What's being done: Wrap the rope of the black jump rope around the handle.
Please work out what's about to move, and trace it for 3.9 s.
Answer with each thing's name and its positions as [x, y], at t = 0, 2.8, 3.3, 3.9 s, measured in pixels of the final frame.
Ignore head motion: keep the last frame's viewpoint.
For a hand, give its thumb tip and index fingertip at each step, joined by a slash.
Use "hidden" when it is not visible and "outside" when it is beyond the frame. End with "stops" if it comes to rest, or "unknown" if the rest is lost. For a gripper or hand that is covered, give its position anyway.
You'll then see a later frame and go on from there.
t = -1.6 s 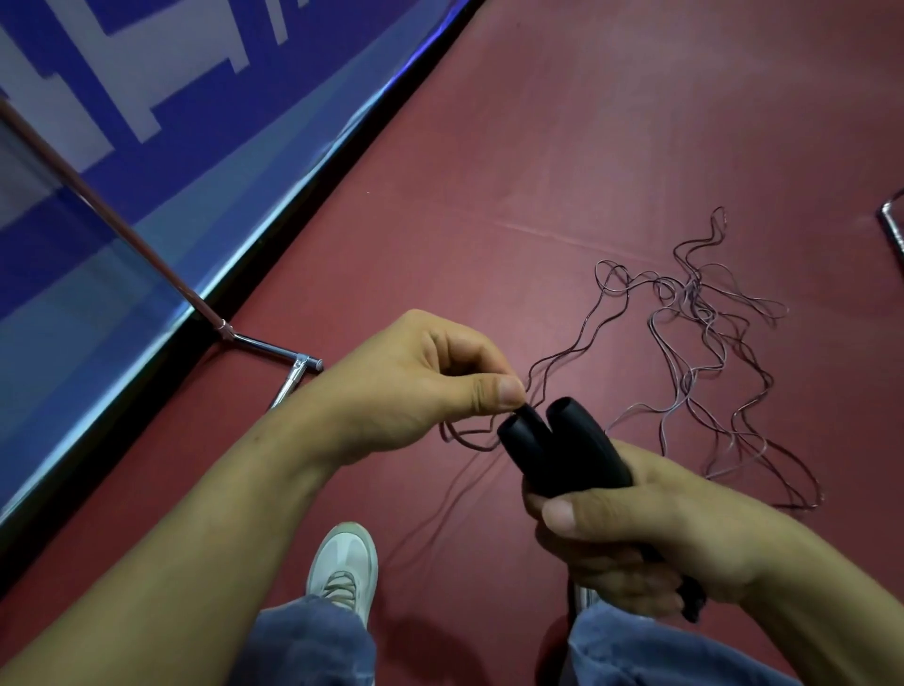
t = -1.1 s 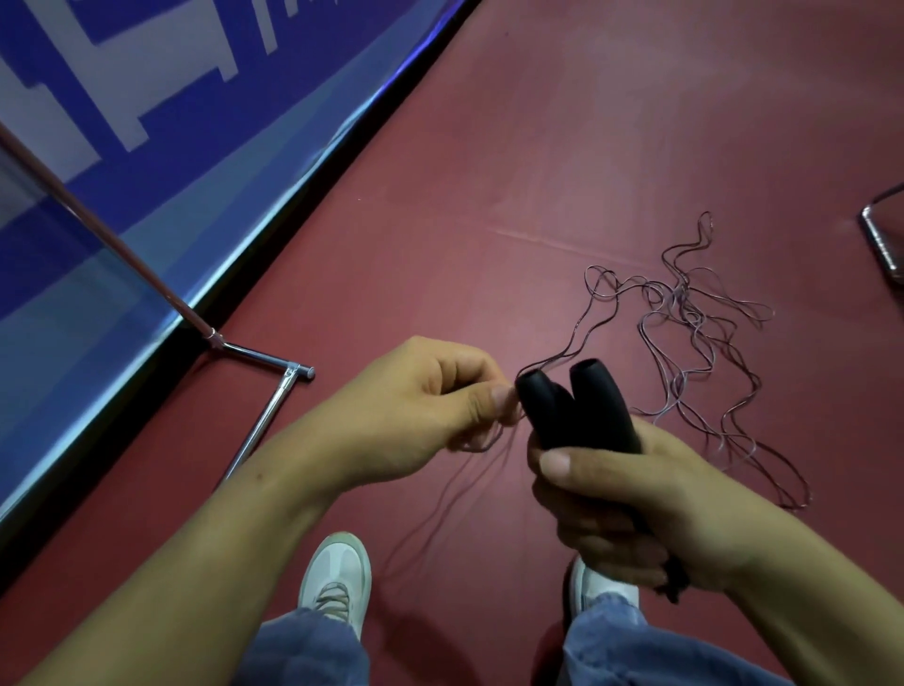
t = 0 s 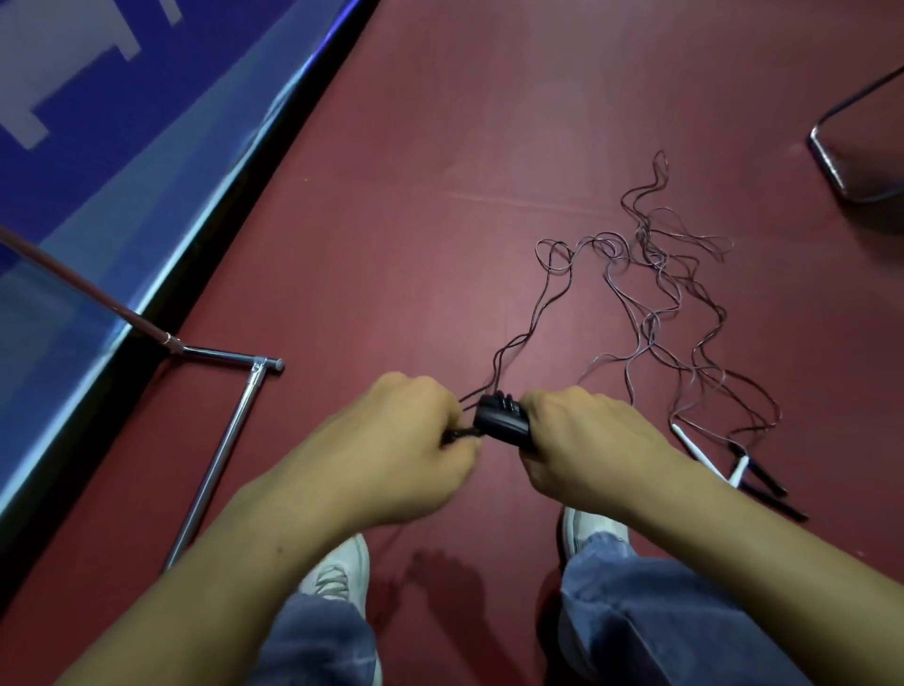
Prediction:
black jump rope: [516, 424] hidden [560, 372] [505, 461]

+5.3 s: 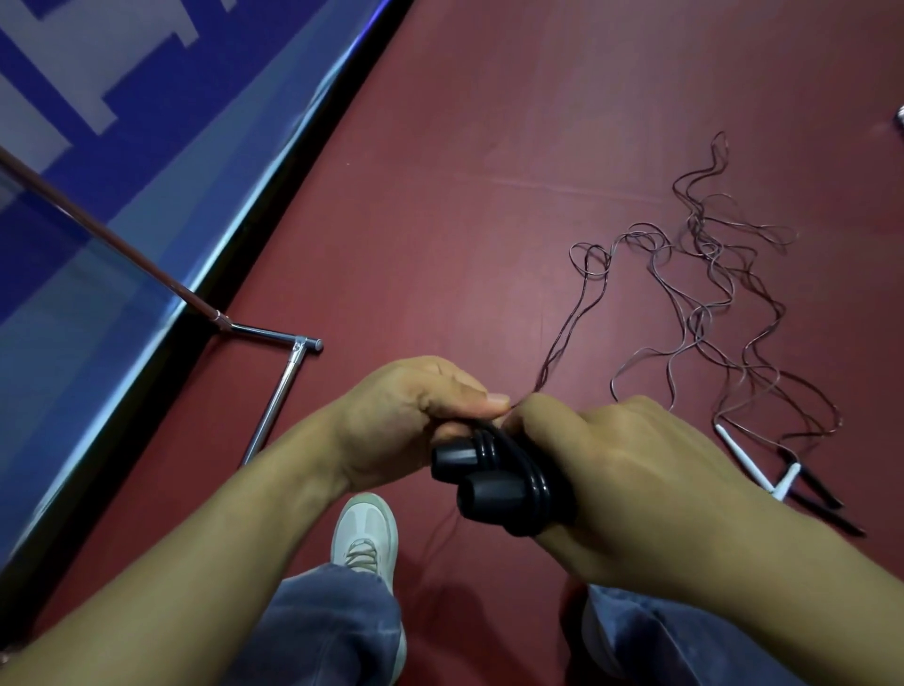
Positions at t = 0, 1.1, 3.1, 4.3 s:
black jump rope: [534, 488] [599, 365] [477, 508] [570, 338]
left hand: [509, 413]/[447, 428] [520, 343]/[496, 405] [517, 393]/[468, 423] [500, 353]/[511, 391]
right hand: [464, 495]/[503, 467] [540, 382]/[562, 390] [463, 598]/[537, 566] [528, 369]/[520, 343]

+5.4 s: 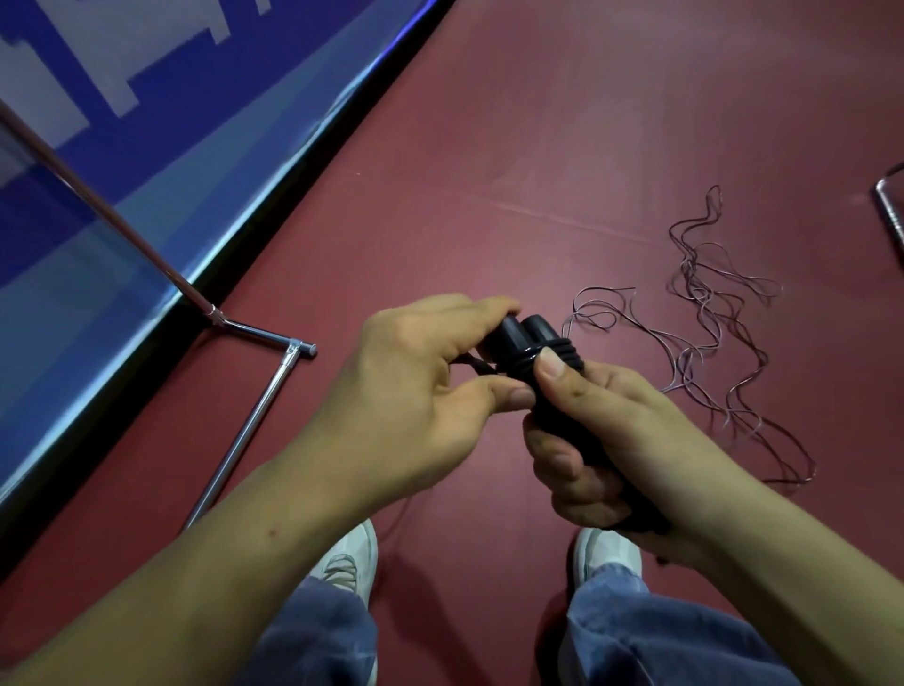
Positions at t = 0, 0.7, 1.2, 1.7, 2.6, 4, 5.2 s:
black jump rope: [565, 403] [580, 398] [573, 401] [620, 352] [606, 354] [479, 495] [518, 470]
left hand: [520, 379]/[526, 312] [519, 366]/[533, 303] [491, 395]/[481, 419] [522, 406]/[525, 446] [500, 369]/[504, 403] [548, 488]/[494, 441] [526, 384]/[471, 439]
right hand: [535, 353]/[534, 404] [557, 358]/[532, 423] [495, 421]/[525, 414] [568, 351]/[614, 392] [576, 350]/[579, 372] [457, 501]/[503, 523] [464, 526]/[518, 501]

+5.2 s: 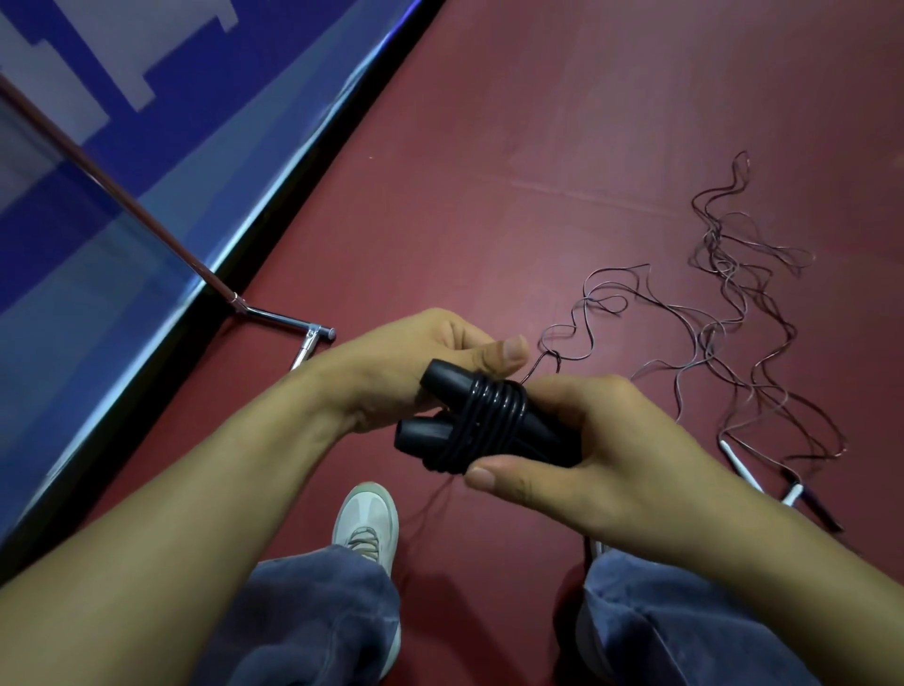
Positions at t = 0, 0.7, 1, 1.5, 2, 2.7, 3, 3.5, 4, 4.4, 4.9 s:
black jump rope: [520, 431] [542, 403] [548, 388] [583, 334] [565, 336] [572, 336] [598, 312] [584, 322] [542, 401] [503, 461] [527, 415]
left hand: [526, 348]/[477, 405] [501, 374]/[494, 390] unknown
right hand: [465, 481]/[520, 461] [495, 455]/[547, 419] [507, 444]/[531, 353] [553, 373]/[546, 339] [531, 378]/[526, 288] [541, 372]/[549, 283] [571, 340]/[581, 342] [555, 352]/[551, 355] [496, 418]/[540, 425] [473, 490]/[537, 487] [491, 462]/[554, 433]

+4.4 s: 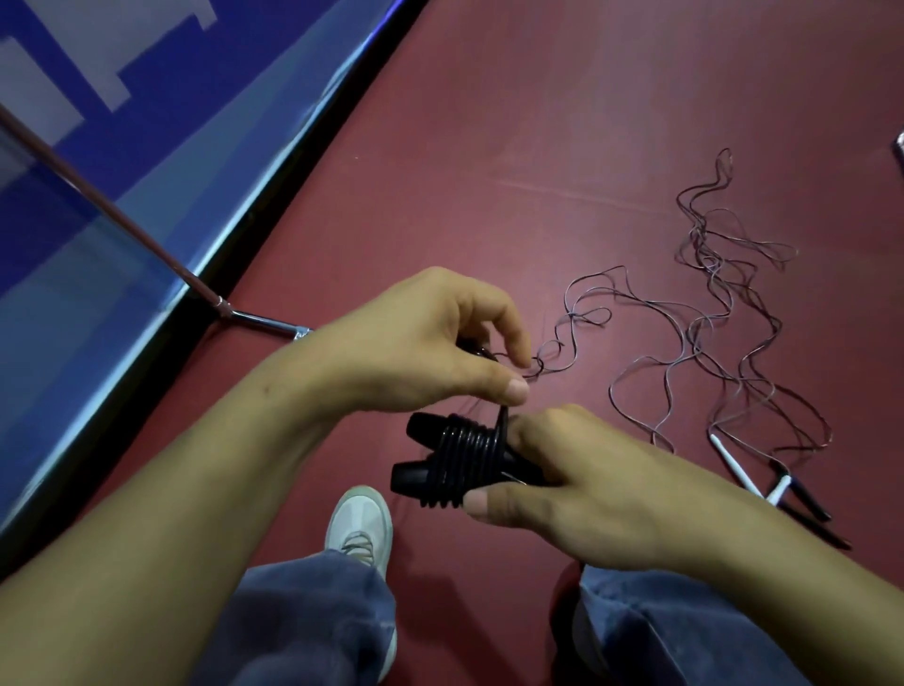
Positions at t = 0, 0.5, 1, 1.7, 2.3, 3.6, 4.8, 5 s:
black jump rope: [494, 464] [518, 416] [557, 336] [569, 319] [571, 313] [499, 446] [570, 347] [566, 339]
left hand: [525, 393]/[518, 375] [494, 377]/[485, 399] [546, 375]/[532, 405] [537, 361]/[535, 407] [524, 368]/[519, 375] [549, 370]/[496, 396] [491, 332]/[508, 317] [496, 246]/[531, 250]
right hand: [465, 494]/[530, 489] [482, 466]/[546, 434] [521, 365]/[548, 339] [566, 310]/[546, 308] [561, 316]/[548, 287] [485, 477]/[511, 412] [567, 350]/[564, 318] [553, 357]/[556, 308]

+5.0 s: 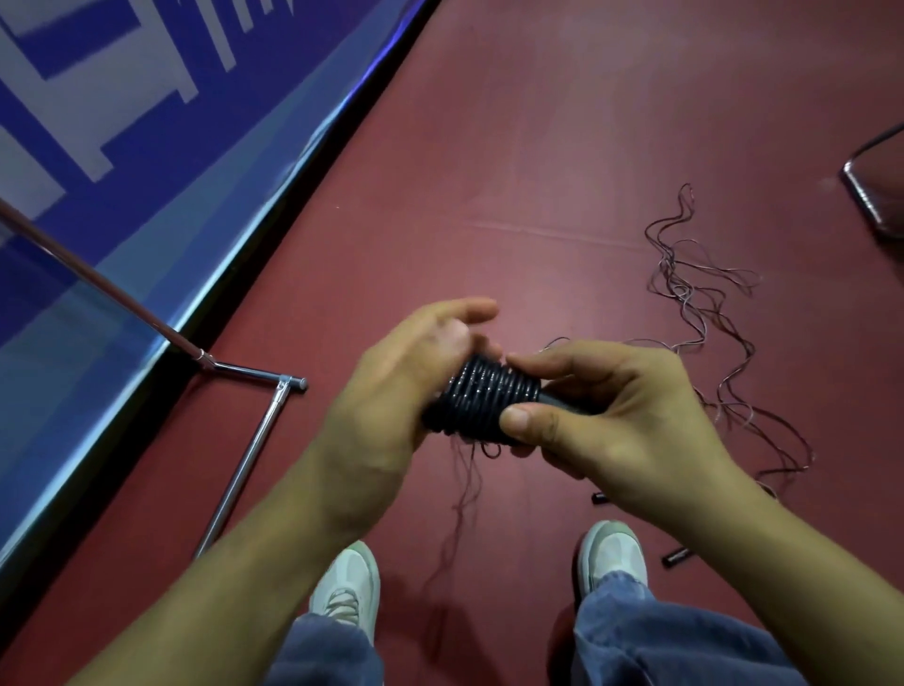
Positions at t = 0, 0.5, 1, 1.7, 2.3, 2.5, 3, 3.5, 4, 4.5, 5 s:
black jump rope: [516, 399] [508, 407] [500, 433] [505, 430] [506, 454] [504, 450] [499, 453] [504, 366] [521, 352] [520, 350] [505, 369]
left hand: [444, 315]/[480, 314] [523, 466]/[499, 368] [524, 491]/[493, 356] [522, 474]/[504, 382] [541, 501]/[523, 408] [536, 493]/[526, 410] [497, 497]/[500, 412] [507, 384]/[493, 351] [520, 396]/[523, 361] [535, 406]/[510, 336] [519, 435]/[474, 386]
right hand: [504, 418]/[504, 370] [494, 437]/[491, 383] [497, 417]/[467, 387] [507, 428]/[485, 432] [514, 439]/[505, 484] [510, 431]/[520, 486] [527, 455]/[476, 478] [501, 389]/[494, 435] [542, 348]/[536, 415] [536, 373]/[532, 401] [519, 388]/[510, 393]

